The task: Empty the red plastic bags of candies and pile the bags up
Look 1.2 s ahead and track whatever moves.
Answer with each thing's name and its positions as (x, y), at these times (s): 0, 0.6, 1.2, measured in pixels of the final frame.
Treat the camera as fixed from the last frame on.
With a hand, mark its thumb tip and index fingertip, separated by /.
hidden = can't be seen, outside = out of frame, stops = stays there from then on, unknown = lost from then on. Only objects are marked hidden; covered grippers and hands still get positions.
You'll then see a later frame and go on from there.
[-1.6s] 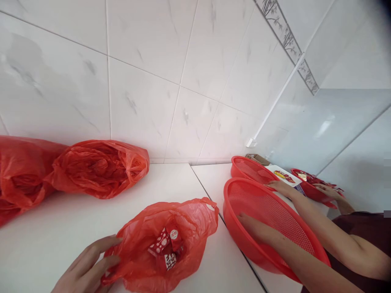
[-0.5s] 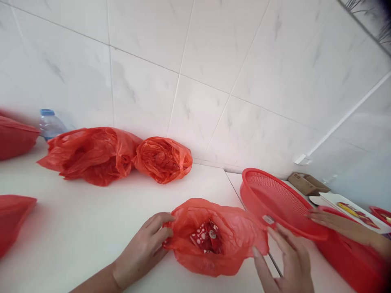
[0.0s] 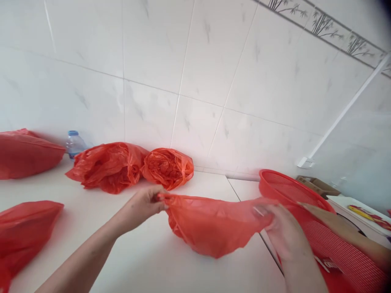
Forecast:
red plastic bag with handles: (211, 224) (197, 224) (207, 229)
left hand: (167, 205)/(164, 207) (170, 180)/(166, 186) (203, 210)/(210, 192)
right hand: (264, 204)/(261, 205) (244, 179)/(231, 177) (202, 200)/(205, 206)

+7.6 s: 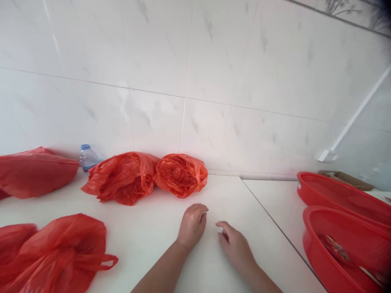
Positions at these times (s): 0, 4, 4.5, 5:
small crumpled red plastic bag: hidden (256, 219) (252, 207) (248, 195)
right hand: (220, 233)/(215, 227) (272, 190)/(269, 188) unknown

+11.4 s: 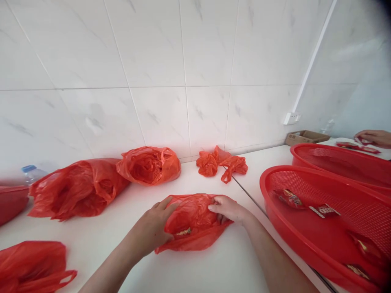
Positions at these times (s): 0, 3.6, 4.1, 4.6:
handful of red wrapped candies: (302, 203) hidden hidden (260, 178)
left hand: (164, 232)/(181, 206) (203, 261)/(214, 260) (202, 263)/(205, 272) (202, 270)/(201, 276)

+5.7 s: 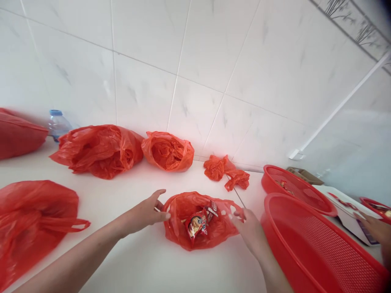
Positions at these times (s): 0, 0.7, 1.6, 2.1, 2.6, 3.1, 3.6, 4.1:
red plastic bag with handles: (199, 220) (201, 196) (210, 212) (211, 216) (209, 217) (206, 221) (201, 224) (202, 223)
left hand: (171, 211)/(168, 191) (180, 153)/(179, 137) (212, 198)/(221, 189) (199, 181)/(203, 189) (206, 189)/(205, 197) (207, 198)/(209, 198) (200, 258)/(199, 200) (199, 232)/(197, 202)
right hand: (232, 212)/(234, 213) (254, 166)/(252, 166) (217, 178)/(210, 195) (220, 190)/(204, 193) (219, 181)/(209, 177) (223, 175)/(222, 167) unknown

